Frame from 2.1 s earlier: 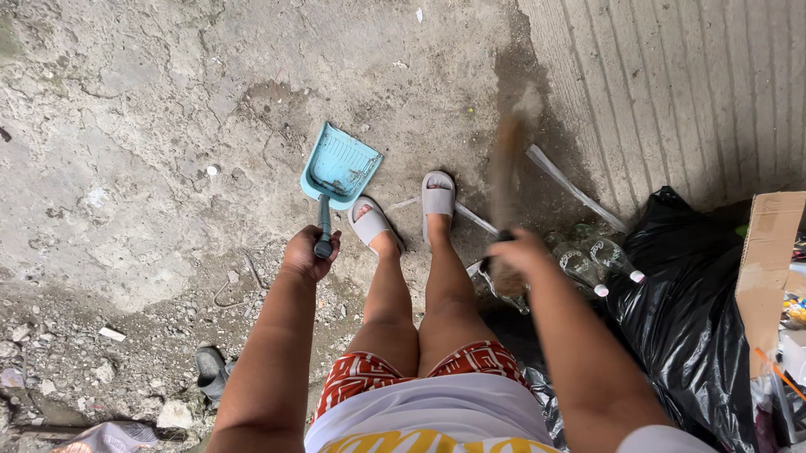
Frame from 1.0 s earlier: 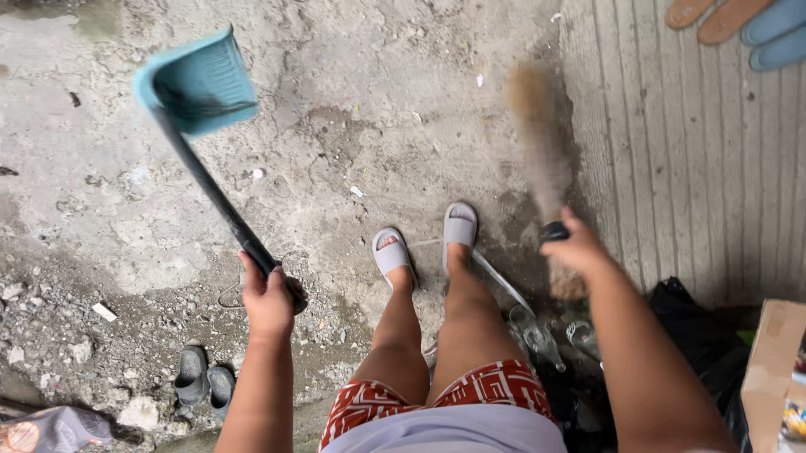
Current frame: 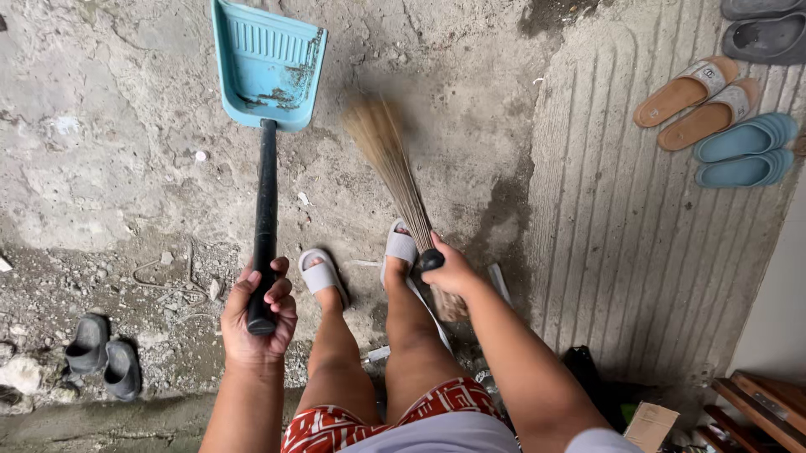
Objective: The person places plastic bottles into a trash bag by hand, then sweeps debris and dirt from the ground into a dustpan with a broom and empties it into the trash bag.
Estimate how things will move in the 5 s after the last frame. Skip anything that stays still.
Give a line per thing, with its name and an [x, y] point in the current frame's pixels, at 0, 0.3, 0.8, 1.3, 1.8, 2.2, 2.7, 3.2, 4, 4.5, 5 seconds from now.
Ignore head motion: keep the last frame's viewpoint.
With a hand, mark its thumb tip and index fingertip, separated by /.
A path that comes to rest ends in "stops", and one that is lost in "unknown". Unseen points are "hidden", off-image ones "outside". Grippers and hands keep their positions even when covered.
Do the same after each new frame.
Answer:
light blue dustpan with black handle: [268, 76] [262, 56] [200, 61] [154, 125] [102, 138] [42, 136] outside outside outside outside outside
brown stick broom: [405, 195] [530, 164] [486, 120] [334, 173] [375, 139] [387, 85] [195, 157] [202, 224] [135, 202] [258, 108] [67, 17]
left hand: [252, 273]/[267, 247] [255, 269]/[268, 239] [224, 276]/[232, 241] [204, 305]/[210, 275] [175, 304]/[178, 279] [89, 301]/[108, 287] outside/[24, 296] outside outside outside [58, 337]/[70, 320]
right hand: [432, 276]/[439, 233] [504, 238]/[526, 202] [512, 210]/[521, 162] [394, 231]/[382, 182] [396, 224]/[397, 184] [388, 173]/[405, 124] [265, 244]/[257, 189] [225, 282]/[244, 239] [167, 255]/[194, 218] [250, 142]/[260, 146] [144, 31]/[128, 4]

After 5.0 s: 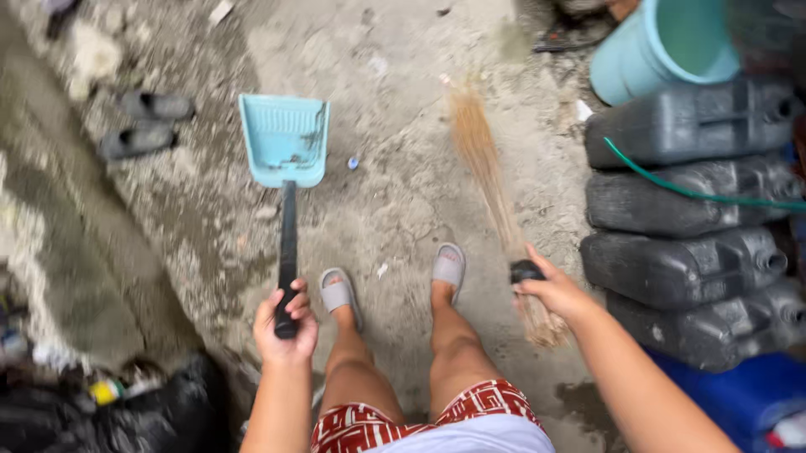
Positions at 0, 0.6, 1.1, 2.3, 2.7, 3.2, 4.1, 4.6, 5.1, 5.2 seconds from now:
light blue dustpan with black handle: [286, 142] [161, 343] outside [196, 379] [205, 278] [178, 204] [126, 188] [161, 116] outside outside
brown stick broom: [501, 214] [391, 337] [404, 382] [430, 256] [434, 109] [394, 143] [337, 193] [332, 118] [473, 30] [508, 46]
left hand: [274, 299]/[285, 289] outside/[245, 449] outside outside/[281, 452] [271, 409]/[271, 385] [222, 338]/[226, 315] [131, 292]/[147, 290] [146, 219]/[163, 220] [197, 76]/[192, 76] [205, 48]/[206, 50]
right hand: [518, 293]/[522, 250] [425, 339]/[421, 329] [461, 390]/[443, 364] [487, 273]/[467, 249] [488, 175]/[485, 135] [432, 184]/[432, 159] [379, 211]/[374, 183] [379, 131]/[371, 111] [498, 81]/[504, 46] [503, 100]/[526, 75]

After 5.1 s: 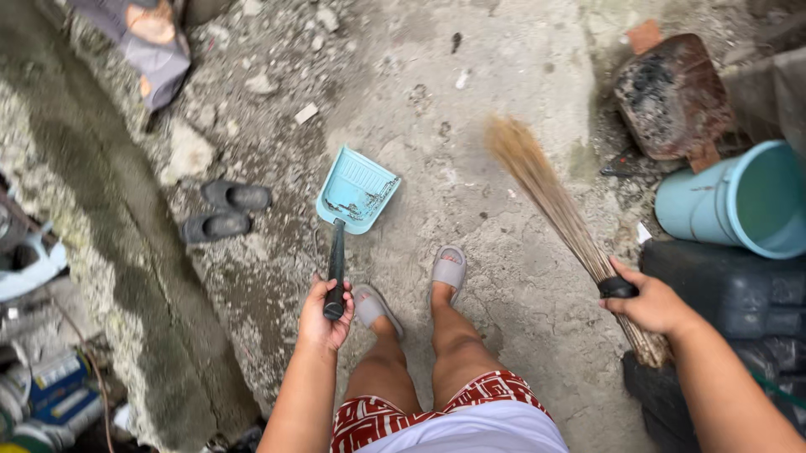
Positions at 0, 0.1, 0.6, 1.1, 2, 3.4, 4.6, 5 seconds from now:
light blue dustpan with black handle: [356, 194] [374, 174] [402, 107] [403, 90] [408, 87] [373, 81] [355, 59] [366, 75]
brown stick broom: [576, 237] [602, 242] [494, 215] [425, 220] [440, 254] [500, 173] [421, 106] [533, 75]
left hand: [331, 280]/[324, 274] [340, 256]/[338, 252] [341, 122]/[348, 132] [379, 72]/[377, 79] [397, 94]/[394, 99] [307, 72]/[309, 81] [332, 76]/[336, 83] [320, 94]/[327, 101]
right hand: [599, 303]/[604, 258] [595, 300]/[616, 270] [476, 269]/[496, 257] [396, 259]/[423, 252] [402, 268]/[420, 271] [454, 208]/[482, 206] [447, 152]/[451, 130] [518, 118]/[525, 106]

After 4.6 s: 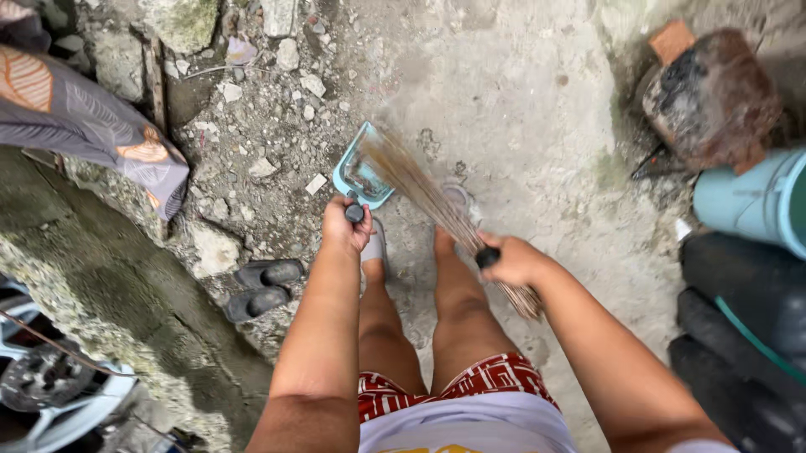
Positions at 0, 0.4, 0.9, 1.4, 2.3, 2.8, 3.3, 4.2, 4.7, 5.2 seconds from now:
light blue dustpan with black handle: [365, 170] [379, 181] [374, 187] [344, 199] [322, 257] [318, 276] [316, 287] [305, 282] [311, 294] [345, 245]
brown stick broom: [447, 220] [561, 161] [487, 104] [448, 194] [473, 229] [486, 278] [420, 339] [458, 321] [421, 369] [578, 393]
left hand: [346, 194]/[351, 199] [338, 215]/[346, 218] [342, 262]/[355, 261] [339, 244]/[344, 243] [319, 298]/[324, 298] [304, 312]/[310, 312] [306, 317]/[311, 316] [306, 306]/[310, 308] [268, 354]/[278, 353] [267, 339]/[279, 339]
right hand: [486, 274]/[482, 237] [552, 216]/[556, 191] [528, 172]/[524, 137] [509, 235]/[493, 204] [475, 283]/[481, 264] [492, 337]/[498, 306] [452, 403]/[460, 363] [443, 358]/[451, 352] [454, 436]/[453, 377] [575, 438]/[589, 392]

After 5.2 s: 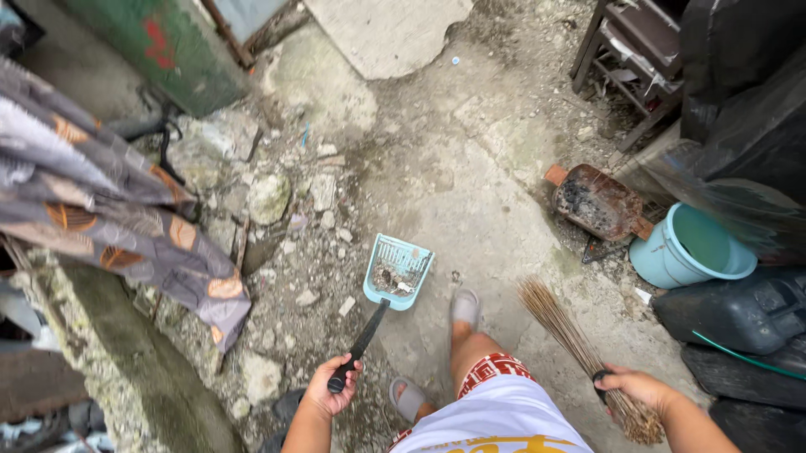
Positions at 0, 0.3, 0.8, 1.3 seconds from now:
light blue dustpan with black handle: [397, 273] [411, 201] [412, 77] [441, 4]
brown stick broom: [584, 355] [581, 300] [569, 126] [551, 55]
left hand: [348, 353]/[354, 358] [361, 261]/[372, 268] [368, 129]/[375, 136] [408, 27]/[411, 36]
right hand: [594, 382]/[596, 361] [586, 312]/[585, 303] [579, 147]/[584, 146] [554, 66]/[564, 72]

